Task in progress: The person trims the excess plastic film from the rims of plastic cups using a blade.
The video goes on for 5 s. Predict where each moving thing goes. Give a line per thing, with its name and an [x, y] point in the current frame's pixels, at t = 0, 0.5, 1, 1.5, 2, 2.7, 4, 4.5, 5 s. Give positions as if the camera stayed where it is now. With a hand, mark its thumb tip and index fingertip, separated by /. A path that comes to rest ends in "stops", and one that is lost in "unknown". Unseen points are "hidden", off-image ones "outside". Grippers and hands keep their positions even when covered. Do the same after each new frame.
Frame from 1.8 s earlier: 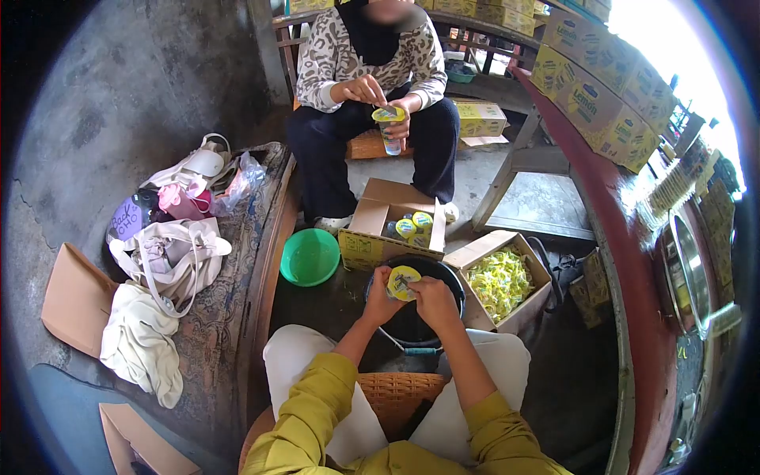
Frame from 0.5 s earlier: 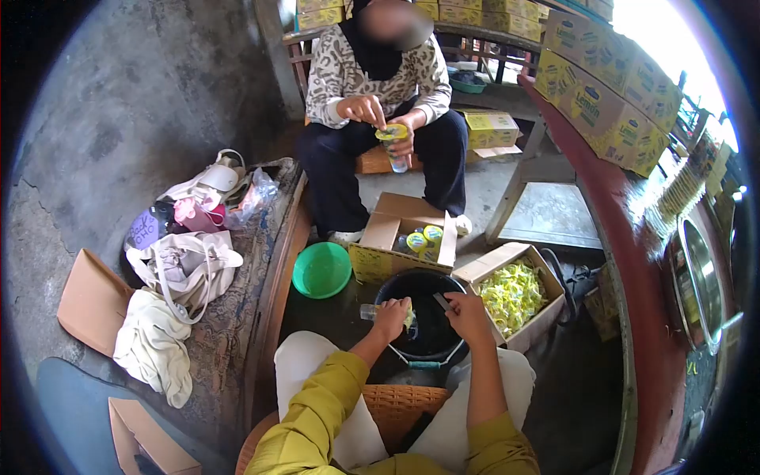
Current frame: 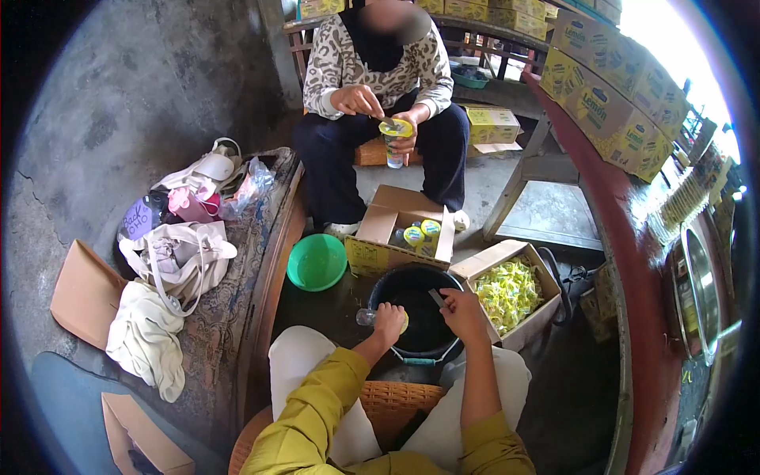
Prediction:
clear plastic cup with yellow film rim: [381, 318] [385, 320] [382, 328] [385, 328] [388, 323] [388, 334] [379, 286] [370, 281] [372, 283]
flat metal blade: [437, 298] [438, 297] [442, 295] [440, 295] [446, 287] [447, 280] [437, 235] [398, 269] [396, 270]
left hand: [393, 320]/[396, 315] [396, 318]/[395, 310] [391, 330]/[389, 326] [396, 326]/[394, 322] [399, 321]/[399, 316] [397, 332]/[395, 324] [398, 299]/[374, 258] [377, 303]/[373, 263] [384, 309]/[374, 259]
right hand: [443, 310]/[443, 292] [444, 309]/[443, 291] [447, 308]/[449, 289] [444, 306]/[446, 287] [451, 299]/[453, 284] [449, 294]/[453, 278] [440, 251]/[448, 232] [425, 273]/[419, 268] [422, 276]/[415, 269]

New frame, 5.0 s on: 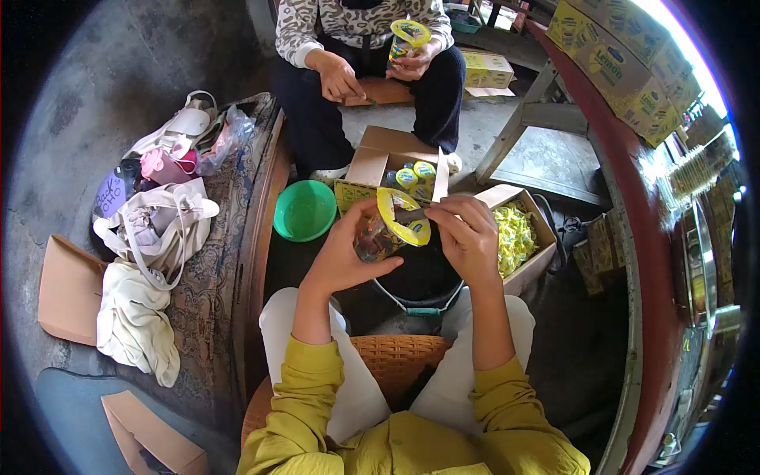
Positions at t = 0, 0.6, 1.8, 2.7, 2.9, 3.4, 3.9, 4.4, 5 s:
clear plastic cup with yellow film rim: [384, 230] [384, 232] [395, 237] [412, 230] [406, 230] [409, 250] [403, 253] [399, 236] [400, 240]
flat metal blade: [412, 215] [417, 215] [434, 221] [440, 214] [439, 214] [439, 228] [440, 222] [442, 220] [437, 215]
left hand: [399, 260]/[386, 203] [397, 258]/[378, 211] [403, 267]/[399, 222] [425, 262]/[409, 205] [414, 258]/[404, 207] [416, 287]/[425, 241] [407, 291]/[415, 226] [409, 267]/[403, 213] [408, 267]/[404, 220]
right hand: [441, 221]/[435, 213] [443, 224]/[436, 214] [448, 218]/[459, 191] [455, 215]/[469, 183] [457, 217]/[470, 183] [456, 227]/[468, 193] [453, 225]/[465, 196] stops

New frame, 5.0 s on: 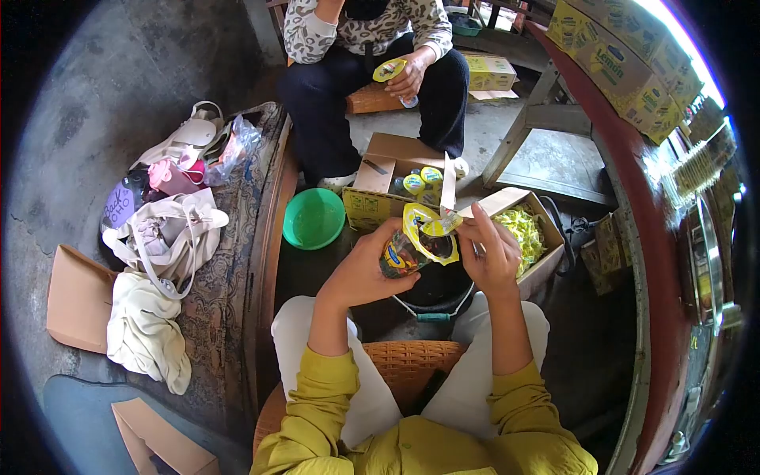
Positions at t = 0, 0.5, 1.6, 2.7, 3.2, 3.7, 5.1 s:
clear plastic cup with yellow film rim: [410, 248] [414, 252] [406, 251] [417, 279] [426, 266] [429, 245] [425, 255]
flat metal blade: [445, 223] [438, 235] [434, 234] [448, 246] [449, 228] [454, 219] [553, 205]
left hand: [418, 275]/[412, 228] [419, 284]/[420, 243] [411, 285]/[414, 241] [404, 305]/[443, 290] [416, 288]/[437, 267] [425, 282]/[420, 246] [423, 303]/[433, 273]
right hand: [464, 227]/[471, 204] [460, 233]/[467, 209] [460, 233]/[470, 205] [453, 249]/[452, 221] [470, 245]/[460, 229] [476, 236]/[466, 222] [539, 228]/[548, 205]

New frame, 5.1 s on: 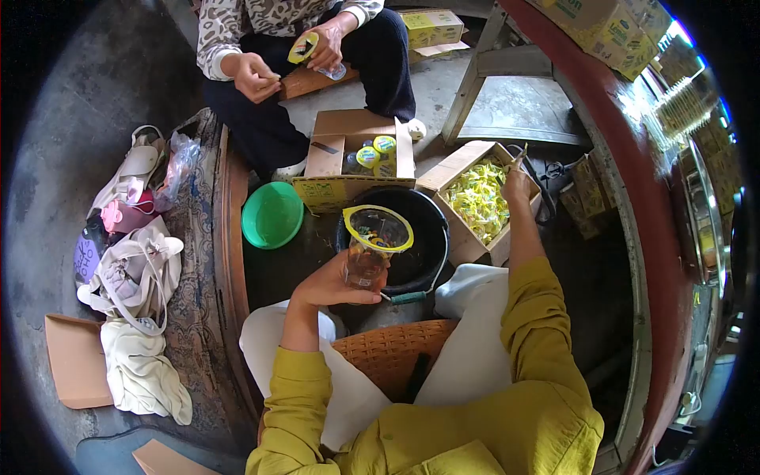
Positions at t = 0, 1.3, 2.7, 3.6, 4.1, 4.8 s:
clear plastic cup with yellow film rim: [372, 247] [368, 223] [358, 219] [324, 195] [312, 187] [291, 212]
flat metal blade: [521, 156] [478, 143] [396, 178] hidden hidden [335, 204]
left hand: [379, 302]/[386, 265] [385, 267]/[378, 231] [369, 250]/[353, 223] [352, 221]/[330, 198] [330, 213]/[309, 191] [309, 233]/[269, 198]
right hand: [509, 182]/[515, 157] [479, 157]/[493, 125] [412, 206]/[391, 147] [492, 179]/[501, 160] [497, 168]/[506, 150] [381, 182]/[366, 157]

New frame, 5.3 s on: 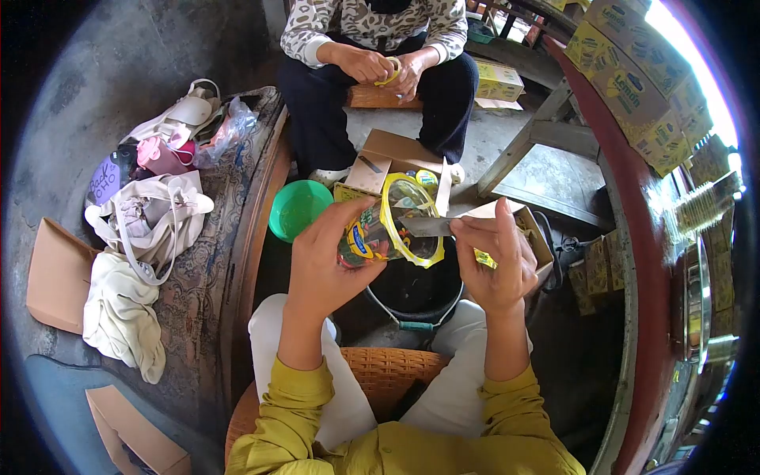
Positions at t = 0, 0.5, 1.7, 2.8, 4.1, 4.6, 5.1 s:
clear plastic cup with yellow film rim: [382, 230] [391, 233] [401, 249] [398, 223] [358, 202] [354, 203] [363, 215]
flat metal blade: [429, 226] [428, 228] [434, 230] [521, 248] [505, 239] [415, 265] [419, 260]
left hand: [385, 249]/[370, 205] [393, 253]/[378, 205] [401, 283]/[402, 227] [404, 263]/[388, 192] [378, 242]/[357, 199] [374, 240]/[353, 198] [379, 246]/[354, 204]
right hand: [462, 223]/[491, 201] [462, 224]/[496, 209] [465, 221]/[493, 207] [517, 251]/[528, 248] [504, 236]/[506, 231] [412, 266]/[420, 257] [407, 283]/[414, 276]

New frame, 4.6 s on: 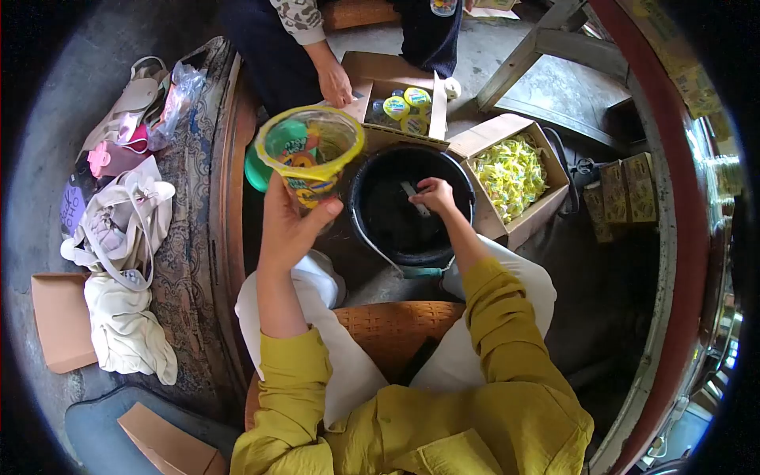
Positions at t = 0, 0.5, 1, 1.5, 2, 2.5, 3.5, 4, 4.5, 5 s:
clear plastic cup with yellow film rim: [309, 158] [330, 166] [342, 165] [324, 176] [354, 192] [380, 200] [392, 199] [378, 192] [386, 197] [356, 190]
flat metal blade: [414, 198] [419, 193] [424, 188] [430, 180] [445, 183] [435, 181] [435, 197] [437, 184] [436, 197] [437, 180]
left hand: [343, 204]/[309, 149] [355, 206]/[317, 153] [371, 210]/[338, 147] [357, 217]/[318, 157] [373, 213]/[366, 176] [391, 199]/[403, 177] [408, 223]/[407, 199] [390, 203]/[395, 178] [401, 217]/[404, 190] [361, 187]/[385, 161]
right hand: [411, 200]/[419, 188] [409, 217]/[416, 208] [420, 213]/[425, 201] [432, 193]/[434, 171] [439, 186]/[451, 160] [424, 177]/[441, 145] [420, 186]/[436, 138] [427, 183]/[447, 133] [423, 187]/[443, 137] [434, 184]/[449, 144]

